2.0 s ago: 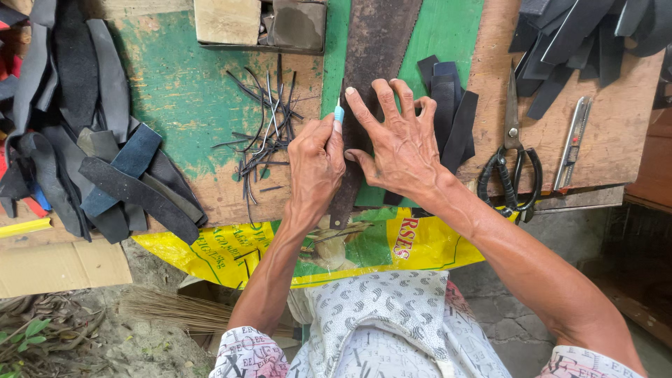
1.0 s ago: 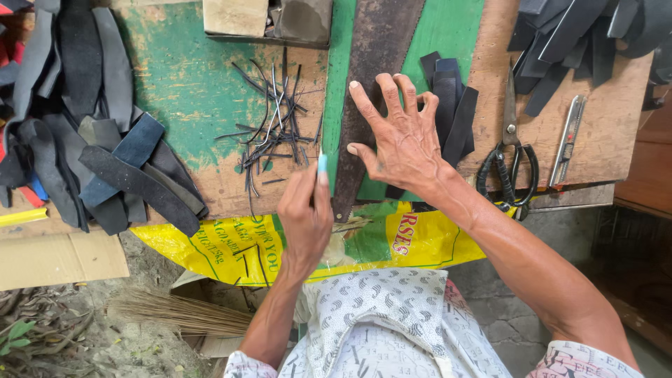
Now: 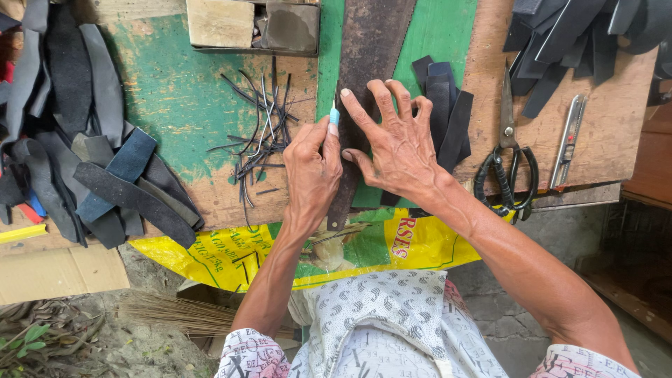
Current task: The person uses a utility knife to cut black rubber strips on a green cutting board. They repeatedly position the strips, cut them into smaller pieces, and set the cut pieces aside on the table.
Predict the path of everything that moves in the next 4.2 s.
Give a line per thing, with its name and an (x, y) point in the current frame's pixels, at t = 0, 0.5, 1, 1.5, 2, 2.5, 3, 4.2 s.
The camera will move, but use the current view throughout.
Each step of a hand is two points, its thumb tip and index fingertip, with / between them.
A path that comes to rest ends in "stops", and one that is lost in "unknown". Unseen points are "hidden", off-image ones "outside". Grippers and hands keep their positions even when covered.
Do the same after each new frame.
light blue utility knife: (334, 120) (335, 127) (322, 175) (330, 169) (332, 165) (331, 177) (316, 159) (330, 124)
left hand: (332, 126)/(332, 114) (334, 140)/(337, 132) (321, 185)/(320, 171) (328, 175)/(328, 163) (330, 172)/(332, 161) (329, 191)/(334, 174) (326, 159)/(316, 154) (329, 134)/(332, 121)

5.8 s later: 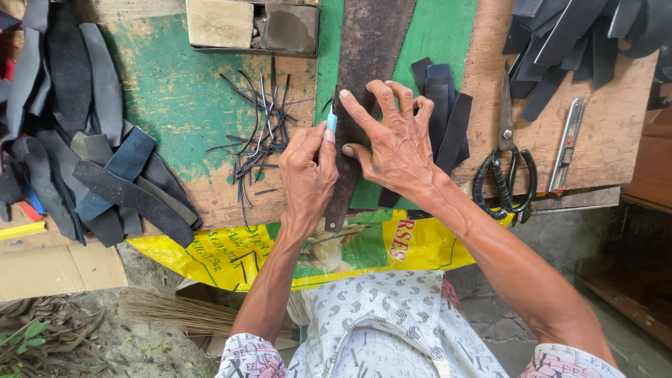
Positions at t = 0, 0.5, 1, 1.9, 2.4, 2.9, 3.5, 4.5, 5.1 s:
light blue utility knife: (332, 125) (332, 123) (333, 125) (288, 91) (283, 103) (306, 215) (234, 197) (253, 182) (249, 193)
rusty hand saw blade: (366, 68) (366, 68) (366, 68) (366, 68) (366, 68) (356, 83) (314, 81) (335, 76) (332, 67)
black rubber strip: hidden hidden hidden hidden hidden hidden (356, 160) (527, 90) (557, 25)
black rubber strip: hidden hidden hidden hidden hidden (398, 174) (398, 174) (398, 174) (404, 148)
left hand: (328, 132)/(329, 120) (332, 131)/(332, 119) (332, 132)/(334, 124) (301, 96)/(281, 68) (292, 103)/(274, 76) (318, 213)/(300, 194) (254, 191)/(235, 168) (265, 176)/(252, 164) (276, 176)/(276, 170)
right hand: (350, 153)/(344, 96) (350, 153)/(343, 97) (352, 152)/(344, 96) (349, 152)/(343, 95) (348, 149)/(344, 93) (358, 134)/(366, 88) (362, 149)/(369, 120) (535, 58)/(567, 25) (402, 203)/(396, 175)

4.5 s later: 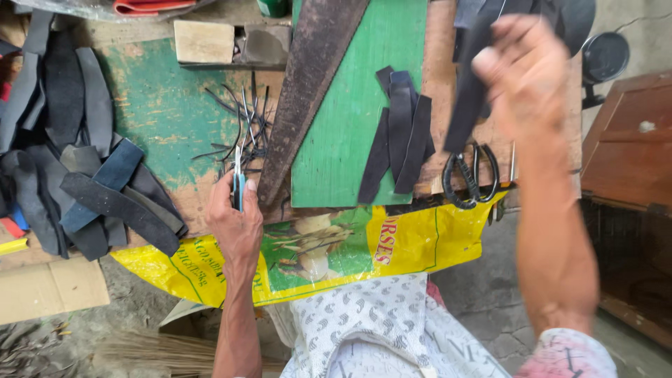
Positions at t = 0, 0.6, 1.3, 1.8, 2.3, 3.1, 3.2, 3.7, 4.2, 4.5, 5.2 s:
light blue utility knife: (238, 187) (234, 196) (218, 188) (226, 185) (246, 203) (300, 228) (300, 228) (299, 226) (297, 226) (260, 242) (252, 234)
rusty hand saw blade: (307, 82) (303, 73) (288, 72) (296, 79) (304, 75) (334, 77) (333, 77) (332, 79) (333, 79) (316, 98) (319, 85)
black rubber strip: (471, 84) (486, 28) (486, 28) (486, 28) (486, 28) (486, 28) (486, 28) (486, 28) (486, 28) (486, 28) hidden
black rubber strip: (376, 160) (376, 146) (341, 133) (341, 131) (317, 140) hidden hidden hidden hidden (328, 160) (459, 114)
left hand: (250, 180)/(237, 170) (259, 178)/(260, 175) (234, 168)/(243, 162) (245, 168)/(256, 167) (271, 190)/(278, 185) (318, 214)/(321, 211) (318, 213)/(322, 211) (317, 212)/(321, 213) (314, 214)/(321, 215) (280, 222)/(289, 219) (271, 216)/(279, 215)
right hand: (474, 57)/(495, 28) (378, 197)/(370, 170) (356, 106)/(352, 71) (338, 187)/(339, 145) (340, 146)/(353, 106) (329, 125)/(323, 87) (329, 124)/(323, 86) (328, 122)/(322, 85) (331, 124)/(329, 86) (332, 150)/(348, 115) (456, 127)/(457, 113)

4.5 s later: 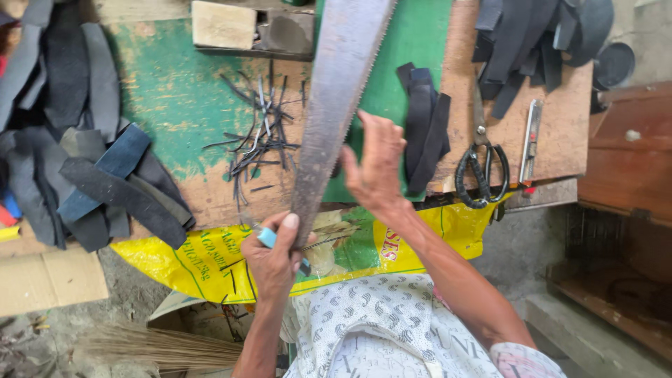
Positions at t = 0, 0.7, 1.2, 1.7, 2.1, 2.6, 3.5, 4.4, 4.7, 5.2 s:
light blue utility knife: (269, 238) (261, 229) (263, 224) (248, 223) (242, 220) (289, 241) (300, 235) (306, 223) stops
rusty hand saw blade: (336, 94) (335, 81) (336, 71) (327, 82) (322, 80) (343, 83) (351, 80) stops
black rubber strip: (341, 158) (475, 119) (521, 25) stops
black rubber strip: (433, 143) (433, 143) (444, 139) (411, 147) (354, 136) hidden hidden hidden hidden hidden
left hand: (290, 219)/(299, 215) (281, 212)/(288, 211) (283, 207)/(290, 206) (270, 203)/(276, 202) (264, 202)/(274, 200) (308, 223)/(316, 216) (318, 219)/(323, 214) (324, 207)/(330, 212) stops
right hand: (345, 148)/(365, 113) (471, 131)/(472, 117) (439, 139)/(472, 100) (408, 151)/(419, 115) (358, 193)/(358, 154) (357, 153)/(368, 121) (368, 131)/(377, 102) (338, 119)/(341, 81) stops

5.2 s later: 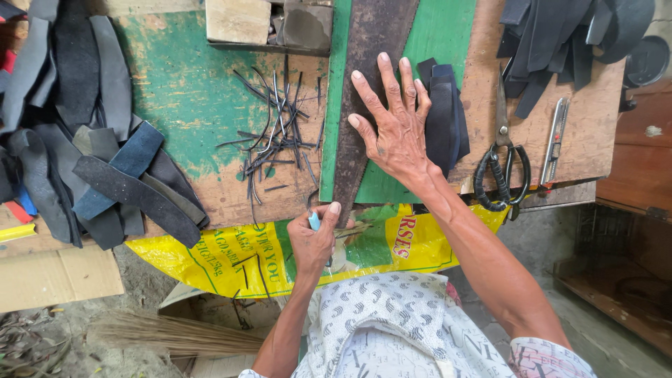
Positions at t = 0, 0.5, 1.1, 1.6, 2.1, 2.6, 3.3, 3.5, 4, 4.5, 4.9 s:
light blue utility knife: (314, 222) (314, 218) (264, 233) (253, 228) (256, 225) (250, 222) (255, 222) (285, 232) (316, 225) stops
rusty hand saw blade: (368, 77) (370, 70) (353, 87) (347, 85) (345, 80) (347, 77) (348, 83) (359, 81) (369, 76) stops
black rubber strip: hidden hidden (351, 142) (426, 156) (523, 51) stops
black rubber strip: hidden hidden hidden hidden (446, 137) (446, 137) (359, 137) (357, 154) hidden hidden hidden
left hand: (334, 205)/(341, 210) (335, 201)/(341, 206) (290, 211)/(299, 209) (277, 207)/(286, 205) (279, 204)/(289, 203) (274, 202)/(285, 199) (281, 203)/(291, 198) (310, 216)/(319, 211) (335, 211)/(342, 212) stops
right hand: (353, 118)/(356, 77) (356, 115)/(356, 73) (348, 151)/(367, 108) (439, 183)/(447, 159) (461, 142)/(442, 132) (461, 143)/(454, 137) (363, 181)/(365, 135) (381, 158)/(384, 126) (355, 132)/(357, 91) (355, 127)/(355, 88) (356, 127)/(356, 86)

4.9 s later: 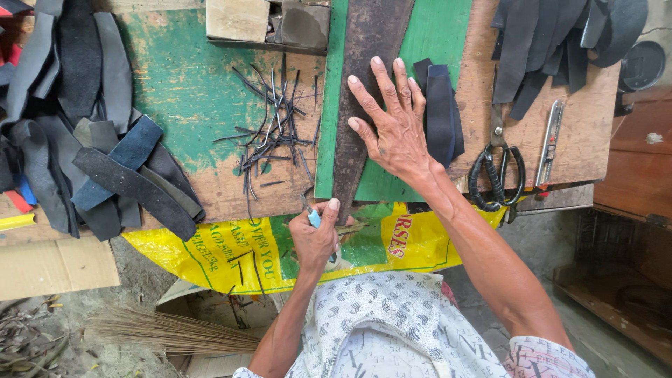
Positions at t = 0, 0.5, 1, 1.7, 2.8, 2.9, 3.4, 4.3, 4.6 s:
light blue utility knife: (314, 218) (313, 218) (314, 214) (241, 224) (248, 218) (248, 214) (240, 223) (312, 230) (310, 224)
rusty hand saw blade: (364, 73) (363, 72) (366, 71) (340, 77) (337, 77) (343, 75) (342, 75) (366, 80) (365, 78)
black rubber strip: hidden hidden hidden (371, 131) (521, 44) stops
black rubber strip: (440, 113) (440, 113) (440, 113) (440, 113) (441, 119) (432, 126) (335, 132) stops
navy blue rubber strip: hidden hidden hidden (456, 123) (430, 115) (443, 120) (449, 128) stops
left hand: (332, 202)/(340, 208) (332, 201)/(340, 208) (333, 200)/(340, 209) (268, 200)/(276, 203) (273, 194)/(283, 196) (273, 194)/(282, 195) (267, 199)/(278, 201) (330, 214)/(337, 215) (328, 208)/(338, 212)
right hand: (352, 122)/(352, 81) (345, 157)/(352, 83) (346, 154)/(354, 79) (377, 146)/(385, 126) (436, 132)/(455, 126) (428, 130)/(440, 124) (413, 164)/(408, 136) (381, 123)/(387, 87) (346, 133)/(350, 92)

